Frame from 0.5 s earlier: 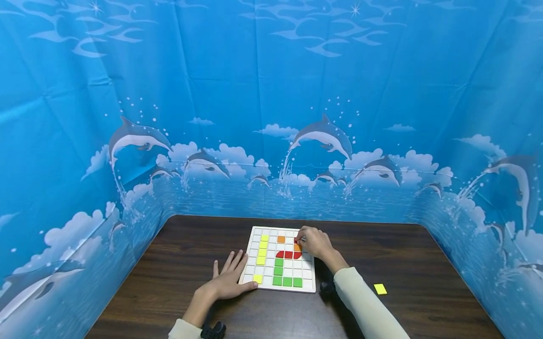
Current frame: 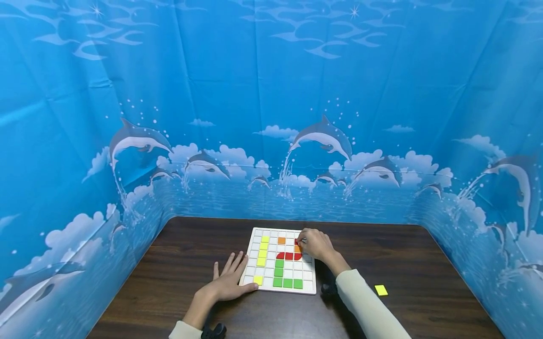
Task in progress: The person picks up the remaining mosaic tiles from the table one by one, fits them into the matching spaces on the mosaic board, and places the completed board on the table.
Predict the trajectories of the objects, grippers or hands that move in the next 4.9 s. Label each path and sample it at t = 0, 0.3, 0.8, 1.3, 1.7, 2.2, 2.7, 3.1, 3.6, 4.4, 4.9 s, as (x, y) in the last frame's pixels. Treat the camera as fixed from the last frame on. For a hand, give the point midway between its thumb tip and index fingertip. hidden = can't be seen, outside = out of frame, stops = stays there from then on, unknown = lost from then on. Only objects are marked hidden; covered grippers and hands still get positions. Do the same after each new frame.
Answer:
right hand: (291, 244) (292, 244) (297, 242) (306, 245) (315, 249) (329, 259) (341, 270) (345, 282) (347, 292) stops

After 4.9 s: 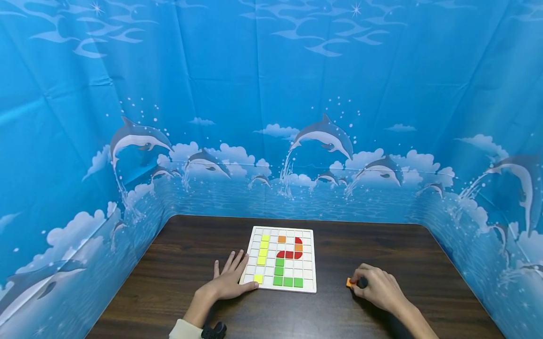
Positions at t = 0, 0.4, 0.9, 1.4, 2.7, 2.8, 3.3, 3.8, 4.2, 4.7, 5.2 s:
orange square tile: (350, 283) (344, 278) (336, 271) (328, 264) (312, 250) (310, 249) (303, 245) (298, 242) (293, 239) stops
right hand: (345, 290) (340, 283) (331, 275) (323, 268) (305, 254) (304, 253) (299, 249) (292, 245) (288, 242) stops

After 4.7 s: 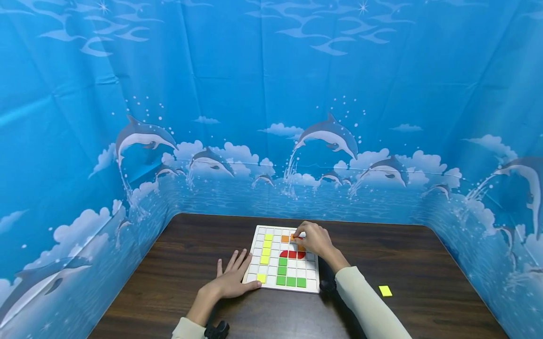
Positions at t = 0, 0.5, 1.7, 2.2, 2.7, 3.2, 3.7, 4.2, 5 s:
right hand: (287, 240) (288, 241) (288, 241) (298, 241) (310, 247) (330, 254) (356, 265) (373, 281) (375, 293)

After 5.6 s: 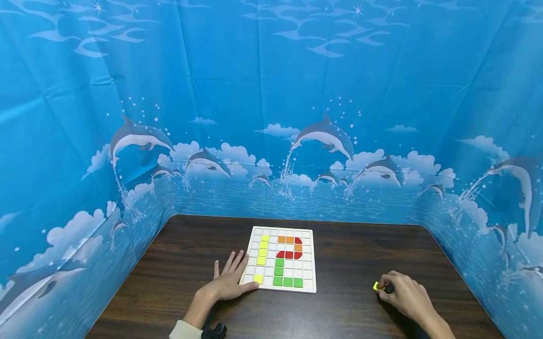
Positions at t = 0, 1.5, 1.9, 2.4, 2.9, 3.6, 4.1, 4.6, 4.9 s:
yellow square tile: (377, 286) (355, 272) (342, 266) (326, 260) (313, 258) (293, 258) (283, 260) (274, 262) (268, 264)
right hand: (371, 294) (351, 279) (338, 273) (323, 266) (308, 264) (289, 264) (279, 265) (268, 267) (262, 268)

